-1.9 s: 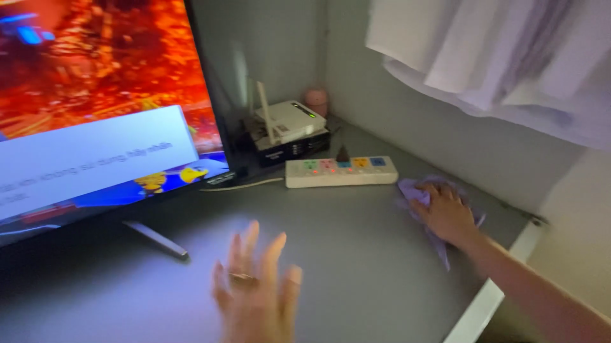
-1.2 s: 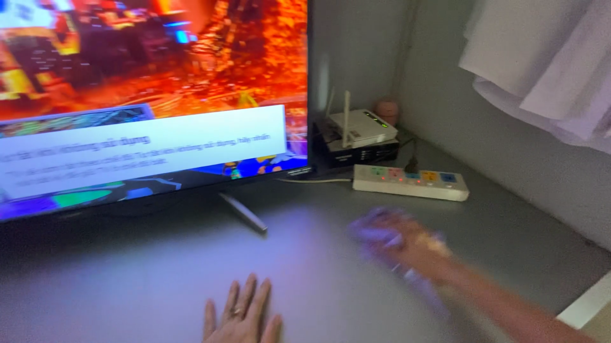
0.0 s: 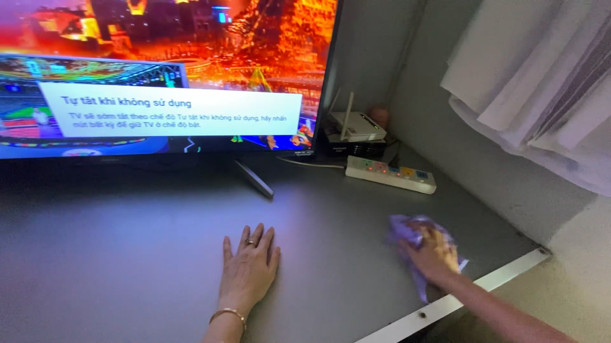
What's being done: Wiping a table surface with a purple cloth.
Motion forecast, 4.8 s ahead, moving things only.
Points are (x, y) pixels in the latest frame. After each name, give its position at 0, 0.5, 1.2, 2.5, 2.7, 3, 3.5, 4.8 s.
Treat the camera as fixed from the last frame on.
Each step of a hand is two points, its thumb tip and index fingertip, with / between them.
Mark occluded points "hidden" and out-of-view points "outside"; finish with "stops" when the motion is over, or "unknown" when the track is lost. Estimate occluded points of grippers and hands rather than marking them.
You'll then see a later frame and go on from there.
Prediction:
purple cloth: (420, 243) (281, 259) (218, 232) (272, 287) (374, 257) (362, 264) outside (352, 298)
left hand: (277, 248)/(269, 226) (243, 309)/(245, 268) (198, 289)/(174, 247) outside/(212, 292) outside/(218, 301) outside/(217, 301) outside/(217, 301) outside/(211, 296)
right hand: (401, 242)/(417, 224) (272, 287)/(267, 255) (197, 247)/(205, 221) (260, 313)/(267, 275) (352, 262)/(361, 241) (351, 258)/(360, 247) outside/(248, 340) (336, 314)/(342, 305)

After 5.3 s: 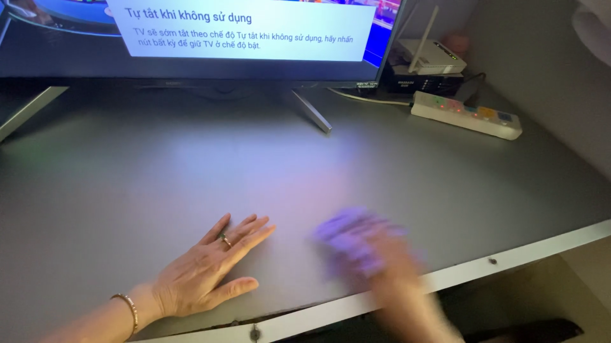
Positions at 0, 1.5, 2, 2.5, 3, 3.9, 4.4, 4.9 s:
purple cloth: (361, 242) (283, 263) (349, 235) (452, 212) (281, 261) (461, 211) (295, 260) (427, 217)
left hand: (257, 281)/(270, 224) (257, 280)/(269, 226) (258, 282)/(269, 224) (258, 281)/(269, 224) (253, 268)/(263, 216) (250, 264)/(261, 231) (245, 251)/(254, 211) (243, 253)/(253, 213)
right hand: (361, 256)/(362, 238) (244, 297)/(249, 250) (331, 251)/(331, 227) (427, 216)/(444, 202) (243, 290)/(254, 250) (435, 215)/(450, 197) (279, 281)/(280, 244) (406, 224)/(422, 210)

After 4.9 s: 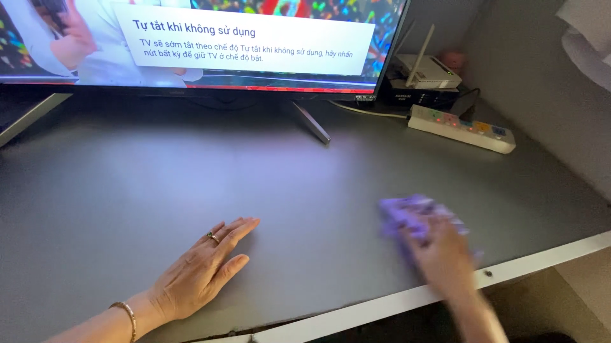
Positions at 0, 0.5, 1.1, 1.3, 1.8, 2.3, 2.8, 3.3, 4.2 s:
purple cloth: (422, 225) (404, 224) (260, 268) (332, 236) (417, 205) (258, 251) (349, 174) (416, 227) (312, 176)
left hand: (244, 259)/(254, 220) (246, 262)/(256, 222) (233, 246)/(244, 210) (243, 258)/(251, 217) (246, 265)/(256, 223) (237, 262)/(243, 213) (239, 258)/(245, 214) (244, 262)/(252, 221) (239, 259)/(244, 218)
right hand: (401, 231)/(416, 218) (380, 231)/(392, 212) (229, 295)/(237, 257) (312, 253)/(317, 227) (394, 210)/(412, 193) (218, 283)/(221, 244) (328, 179)/(333, 166) (393, 233)/(406, 211) (292, 185)/(301, 164)

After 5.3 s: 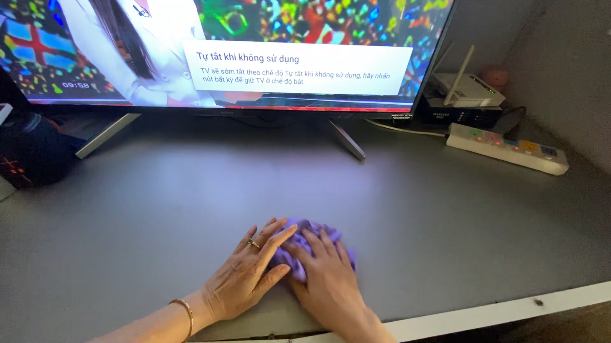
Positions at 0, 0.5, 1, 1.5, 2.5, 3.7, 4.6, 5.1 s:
purple cloth: (310, 248) (381, 201) (395, 266) (306, 237) (460, 226) (444, 196) (293, 203) (458, 194)
left hand: (287, 268)/(292, 228) (287, 267)/(291, 227) (287, 271)/(292, 229) (285, 267)/(290, 225) (286, 268)/(291, 227) (297, 301)/(305, 249) (283, 311)/(288, 300) (304, 285)/(301, 219)
right hand: (288, 273)/(291, 238) (363, 210)/(369, 190) (374, 285)/(376, 249) (284, 263)/(283, 227) (435, 232)/(447, 212) (421, 203)/(430, 186) (279, 224)/(281, 199) (436, 200)/(444, 183)

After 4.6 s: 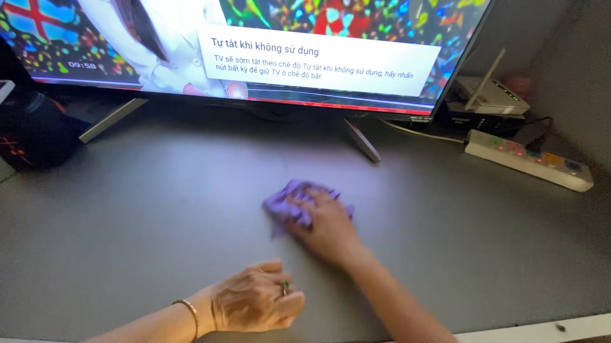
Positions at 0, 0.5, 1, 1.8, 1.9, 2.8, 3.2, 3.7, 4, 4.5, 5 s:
purple cloth: (304, 206) (476, 208) (439, 274) (371, 191) (429, 193) (424, 258) (309, 254) (303, 180) (381, 189) (418, 182) (525, 191)
left hand: (287, 317)/(292, 306) (312, 294)/(313, 224) (311, 285)/(317, 231) (298, 290)/(274, 295) (302, 285)/(268, 299) (321, 317)/(334, 247) (302, 294)/(316, 245) (303, 286)/(316, 246) (312, 287)/(325, 246) (446, 236)/(407, 190) (486, 213)/(450, 180)
right hand: (288, 226)/(292, 200) (452, 213)/(461, 195) (429, 298)/(426, 261) (352, 203)/(359, 181) (404, 203)/(413, 182) (409, 281)/(414, 247) (285, 303)/(270, 255) (283, 198)/(289, 174) (361, 200)/(366, 177) (403, 197)/(402, 175) (507, 198)/(511, 179)

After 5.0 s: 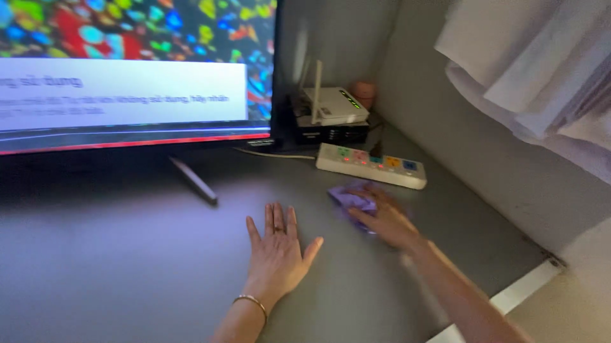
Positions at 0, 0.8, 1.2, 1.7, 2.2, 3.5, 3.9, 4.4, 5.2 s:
purple cloth: (365, 202) (326, 237) (467, 217) (306, 284) (453, 214) (447, 213) (371, 244) (359, 237) (378, 293)
left hand: (320, 240)/(288, 208) (264, 188)/(282, 187) (331, 238)/(327, 222) (305, 211)/(313, 216) (315, 220)/(320, 222) (316, 214)/(326, 222) stops
right hand: (350, 213)/(355, 191) (312, 263)/(302, 241) (449, 220)/(456, 207) (298, 298)/(295, 273) (436, 217)/(442, 203) (432, 217)/(439, 202) (350, 265)/(349, 233) (343, 255)/(338, 233) (387, 289)/(394, 267)

